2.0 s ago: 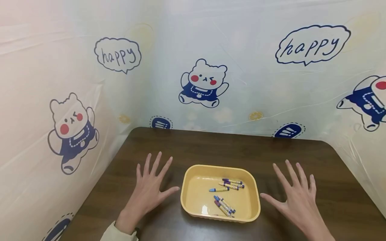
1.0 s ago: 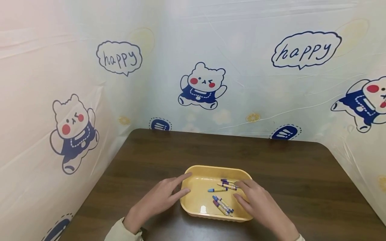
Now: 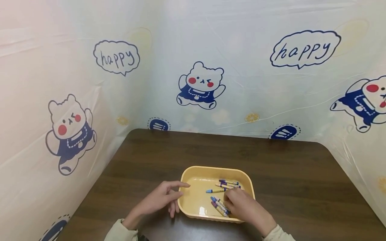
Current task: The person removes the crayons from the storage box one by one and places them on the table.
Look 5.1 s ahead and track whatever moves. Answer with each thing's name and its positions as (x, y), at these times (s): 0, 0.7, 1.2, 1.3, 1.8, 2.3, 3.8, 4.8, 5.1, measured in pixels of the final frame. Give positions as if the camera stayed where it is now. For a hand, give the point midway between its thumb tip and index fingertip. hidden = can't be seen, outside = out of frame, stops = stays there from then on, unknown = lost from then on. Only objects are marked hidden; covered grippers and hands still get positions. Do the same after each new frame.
pale pink crayon: (223, 206) (225, 203) (226, 193) (229, 193) (241, 189) (259, 188) (256, 200) stops
right hand: (221, 204) (222, 205) (225, 199) (226, 197) (238, 193) (255, 190) (254, 194) (224, 191) (221, 199)

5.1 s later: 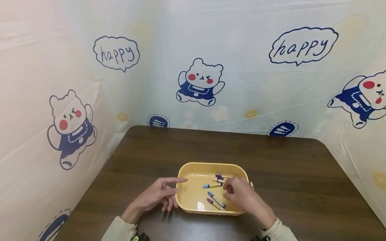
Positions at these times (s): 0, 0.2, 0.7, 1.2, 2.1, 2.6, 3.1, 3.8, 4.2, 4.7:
blue crayon: (217, 199) (217, 199) (214, 202) (214, 201) (220, 188) (236, 176) (254, 176) (262, 186) (258, 192) (256, 192)
right hand: (220, 194) (218, 199) (216, 205) (212, 203) (217, 189) (231, 178) (248, 178) (257, 187) (254, 192) (250, 193)

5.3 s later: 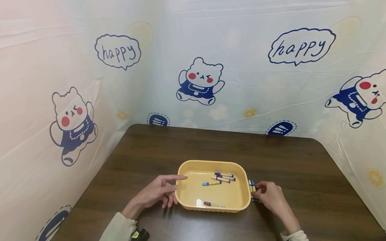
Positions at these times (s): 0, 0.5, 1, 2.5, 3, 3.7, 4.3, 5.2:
dark purple crayon: (212, 204) (212, 204) (212, 204) (212, 204) (212, 197) (213, 195) (212, 185) (224, 171)
right hand: (249, 191) (251, 185) (243, 178) (215, 204) (211, 198) (212, 198) (208, 189) (218, 170)

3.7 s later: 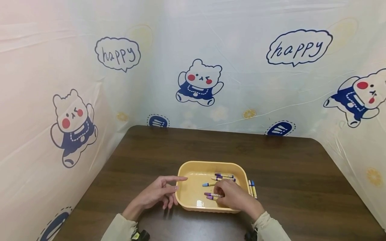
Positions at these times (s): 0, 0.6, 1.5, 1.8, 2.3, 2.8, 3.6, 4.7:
dark purple crayon: (213, 195) (211, 185) (223, 171) (226, 171) (241, 176) (258, 174) (260, 187) (257, 190)
right hand: (212, 199) (208, 189) (218, 171) (221, 171) (236, 176) (252, 174) (254, 186) (253, 190)

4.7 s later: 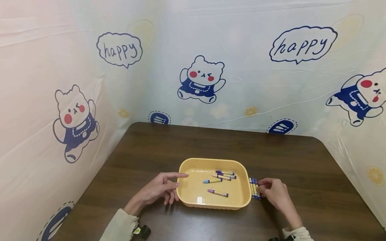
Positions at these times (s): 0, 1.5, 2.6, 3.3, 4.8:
light purple crayon: (218, 193) (218, 193) (216, 193) (217, 194) (241, 174)
right hand: (254, 188) (222, 177) (211, 196) (211, 195) (235, 175)

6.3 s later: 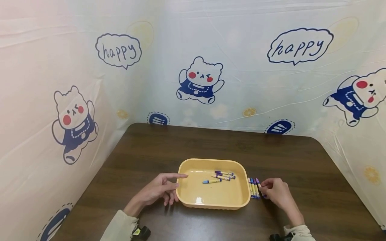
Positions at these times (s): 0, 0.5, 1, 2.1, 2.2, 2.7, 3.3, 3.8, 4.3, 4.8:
light blue crayon: (212, 181) (212, 181) (212, 181) (212, 181) (212, 181) (212, 181) (211, 184) (210, 185) (211, 178) (217, 166)
right hand: (256, 189) (255, 189) (254, 189) (223, 170) (217, 171) (202, 179) (206, 183) (205, 186) (205, 180) (211, 167)

